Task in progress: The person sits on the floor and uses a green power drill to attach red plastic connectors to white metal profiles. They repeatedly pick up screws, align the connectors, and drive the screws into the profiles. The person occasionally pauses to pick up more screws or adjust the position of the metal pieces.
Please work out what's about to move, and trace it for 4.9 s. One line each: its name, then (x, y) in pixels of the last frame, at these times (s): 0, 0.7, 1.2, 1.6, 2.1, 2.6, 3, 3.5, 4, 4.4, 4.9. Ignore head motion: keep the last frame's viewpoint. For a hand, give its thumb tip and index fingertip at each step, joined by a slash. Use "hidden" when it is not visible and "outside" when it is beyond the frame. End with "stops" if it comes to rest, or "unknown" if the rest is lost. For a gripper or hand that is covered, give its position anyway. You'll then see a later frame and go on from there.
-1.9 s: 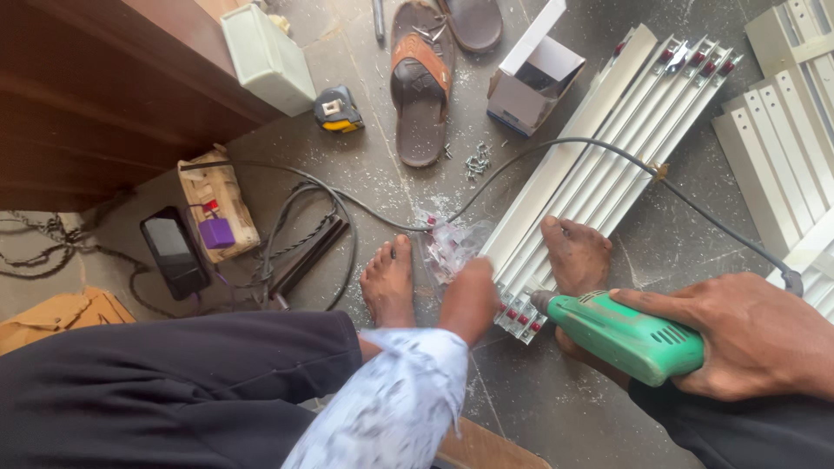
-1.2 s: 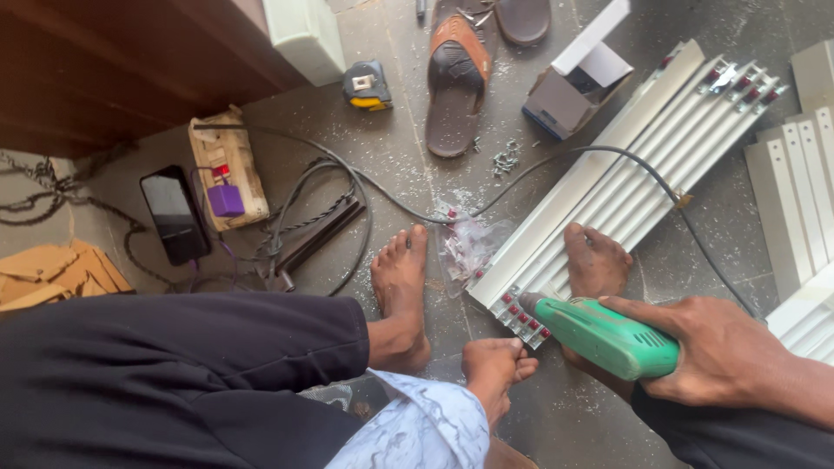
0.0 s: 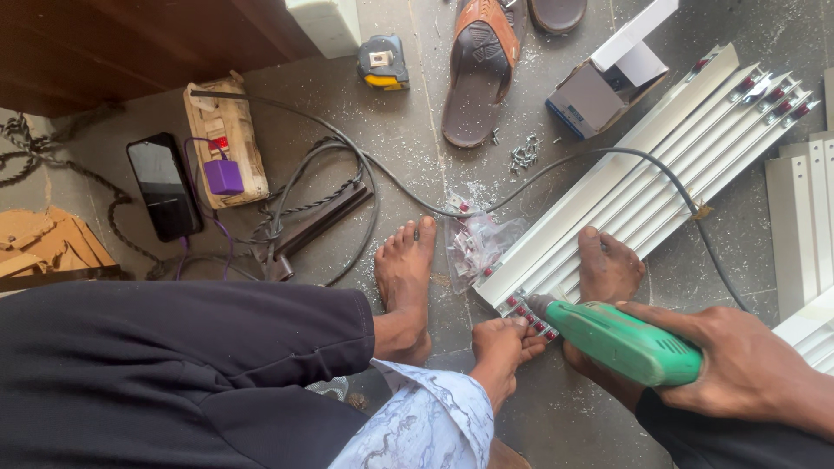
green power drill: (622, 341) (630, 336) (630, 338) (655, 360) (659, 362) (665, 366) (675, 356) (683, 351) (673, 343) (645, 369) (634, 361)
small metal screw: hidden hidden hidden (524, 308) (534, 312) (538, 311) (540, 302) (543, 290) (536, 286) hidden hidden
left hand: (523, 319)/(530, 325) (527, 317)/(535, 323) (527, 317)/(534, 322) (515, 306)/(525, 303) (527, 307)/(538, 307) (533, 303)/(542, 303) (537, 286)/(548, 282) (535, 278)/(539, 279) (526, 282)/(532, 282) (531, 309)/(536, 298) (530, 306)/(537, 295)
right hand: (666, 396)/(619, 300) (672, 388)/(632, 295) (673, 393)/(629, 299) (706, 419)/(651, 323) (705, 418)/(646, 319) (718, 422)/(657, 326) (713, 418)/(669, 314) (716, 405)/(677, 306) (710, 400)/(669, 305) (691, 418)/(636, 316) (683, 407)/(630, 312)

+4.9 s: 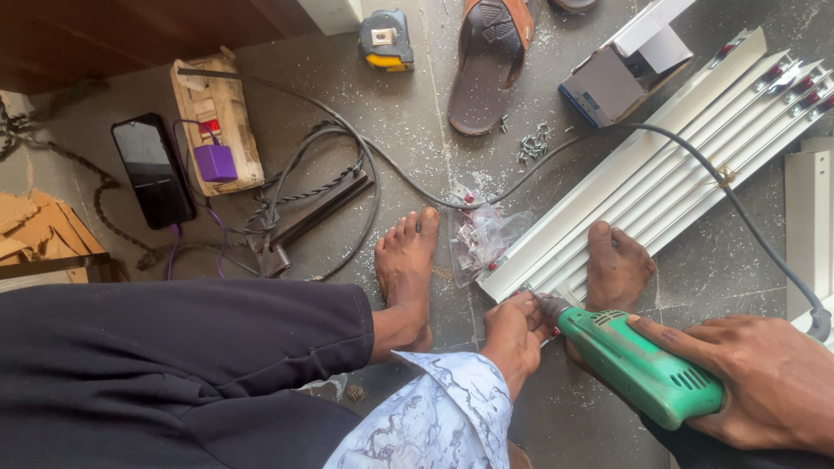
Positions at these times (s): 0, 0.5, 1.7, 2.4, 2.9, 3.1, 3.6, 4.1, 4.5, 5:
green power drill: (636, 363) (634, 359) (602, 361) (591, 348) (630, 349) (647, 347) (627, 333) (632, 322) (635, 333) (636, 347)
bundle of white metal profiles with red connectors: (658, 182) (658, 182) (658, 182) (658, 182) (658, 182) (666, 200) stops
left hand: (529, 302)/(536, 290) (529, 301)/(534, 291) (507, 304)/(506, 311) (508, 305)/(507, 311) (497, 281)/(484, 280) (495, 293)/(489, 291) (493, 318)/(499, 306) (493, 156)/(499, 141) (495, 136)/(499, 135) (493, 144)/(486, 138)
right hand: (684, 412)/(634, 314) (681, 407)/(631, 306) (665, 406)/(606, 320) (657, 379)/(592, 304) (703, 395)/(636, 302) (700, 403)/(654, 303) (678, 397)/(641, 286) (678, 380)/(638, 276) (692, 383)/(646, 291) (683, 399)/(647, 308)

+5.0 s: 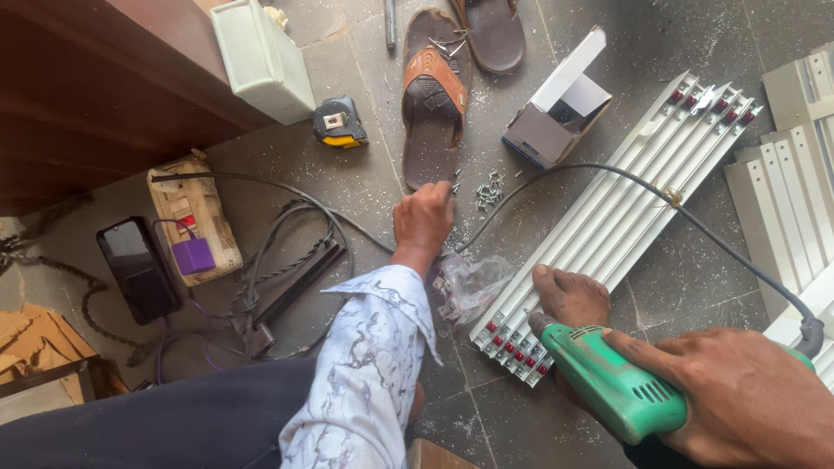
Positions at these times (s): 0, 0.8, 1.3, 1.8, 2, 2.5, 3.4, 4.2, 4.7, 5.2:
green power drill: (612, 378) (618, 387) (619, 388) (619, 385) (618, 386) (630, 403) (607, 371) (599, 366) (578, 373) (579, 381)
small metal screw: hidden hidden hidden hidden hidden (500, 341) (513, 320) (512, 318) hidden hidden
left hand: (453, 199)/(445, 195) (494, 178)/(488, 177) (467, 194)/(458, 191) (452, 196)/(453, 191) (452, 212)/(448, 211) (493, 335)/(497, 331) (504, 326)/(518, 314) (509, 328)/(516, 318) (491, 334)/(485, 337) (494, 331)/(492, 341)
right hand: (662, 425)/(616, 337) (679, 427)/(616, 341) (694, 429)/(621, 342) (680, 429)/(623, 340) (682, 432)/(612, 337) (685, 467)/(611, 353) (674, 421)/(599, 328) (654, 412)/(592, 326) (634, 405)/(575, 331) (634, 428)/(578, 338)

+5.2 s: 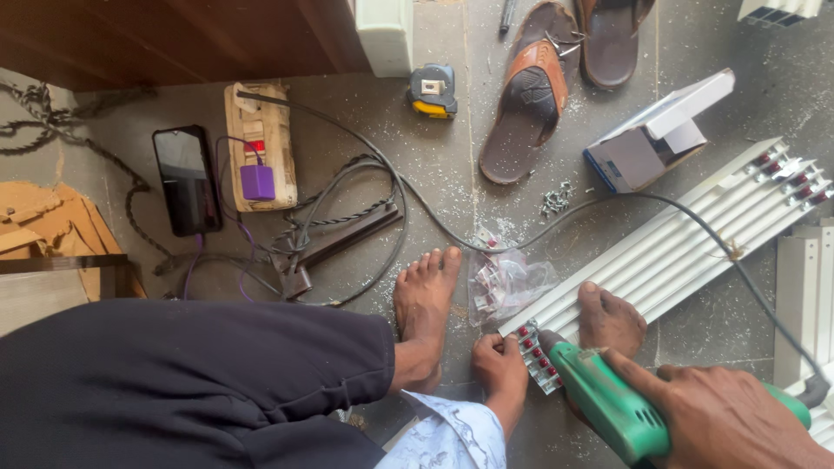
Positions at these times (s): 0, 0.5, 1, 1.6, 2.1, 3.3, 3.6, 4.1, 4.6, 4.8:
green power drill: (610, 399) (603, 391) (604, 381) (628, 361) (402, 130) (401, 178) stops
bundle of white metal profiles with red connectors: (665, 262) (665, 262) (665, 262) (665, 262) (665, 262) (685, 286) (674, 279) (644, 323) outside outside
left hand: (513, 333)/(507, 343) (512, 336)/(507, 344) (520, 326)/(516, 335) (557, 264)/(647, 288) (461, 106)/(399, 83) (566, 366)/(559, 341) (563, 371)/(543, 341) (541, 427)/(541, 415) (544, 291)/(549, 282) (552, 276)/(564, 261)
right hand: (660, 456)/(617, 359) (664, 425)/(603, 349) (647, 403)/(598, 346) outside/(688, 366) (725, 356)/(746, 322) (552, 406)/(591, 379) (552, 358)/(635, 383) (538, 453)/(653, 455) (823, 447)/(823, 434) (639, 420)/(683, 398)

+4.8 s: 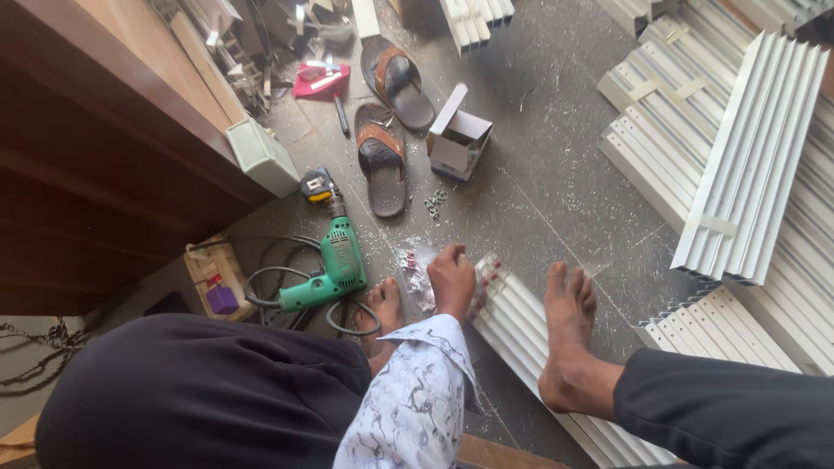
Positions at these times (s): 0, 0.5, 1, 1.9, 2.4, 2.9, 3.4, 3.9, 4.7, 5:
green power drill: (339, 262) (339, 262) (339, 262) (343, 253) (436, 202) (693, 133) (681, 229) (674, 289) (611, 310) (624, 317)
bundle of white metal profiles with red connectors: (567, 367) (556, 372) (538, 350) stops
small metal screw: hidden hidden hidden hidden hidden hidden hidden hidden (502, 282) (514, 304)
left hand: (459, 257)/(463, 246) (485, 301)/(463, 298) (483, 311)/(492, 298) (373, 242)/(340, 219) (446, 149)/(424, 160) (546, 177)/(514, 108) (465, 208)/(456, 199) (473, 186)/(465, 188) (499, 285)/(495, 288) (497, 295)/(504, 298)
right hand: (556, 304)/(579, 278) (549, 333)/(556, 309) (548, 322)/(558, 301) (598, 331)/(609, 302) (554, 259)/(515, 215) (661, 205)/(652, 128) (561, 302)/(555, 278) (553, 292)/(550, 270) (642, 341)/(607, 280) (656, 344)/(620, 293)

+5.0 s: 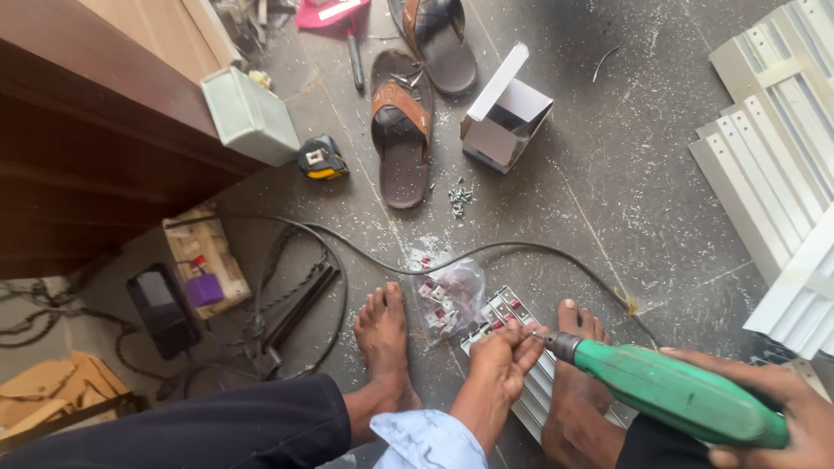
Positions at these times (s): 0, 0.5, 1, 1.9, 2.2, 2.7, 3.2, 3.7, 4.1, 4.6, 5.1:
green power drill: (671, 390) (635, 374) (664, 386) (639, 380) (636, 378) (605, 370) (597, 386) (597, 380) (582, 369) (616, 375) (630, 382)
left hand: (513, 320)/(520, 324) (523, 325)/(528, 340) (523, 321)/(530, 324) (532, 330)/(544, 323) (532, 330)/(542, 324) (499, 295)/(500, 294) (506, 294)/(504, 293) (507, 293)/(505, 292) (505, 292)/(503, 293) (461, 211)/(470, 200) (474, 212)/(474, 208)
right hand: (710, 453)/(674, 362) (650, 433)/(637, 345) (697, 442)/(663, 352) (652, 442)/(634, 344) (650, 438)/(630, 343) (634, 428)/(602, 333) (636, 434)/(593, 342) (644, 414)/(584, 335) (633, 397)/(575, 324) (656, 417)/(612, 337) (666, 442)/(615, 341)

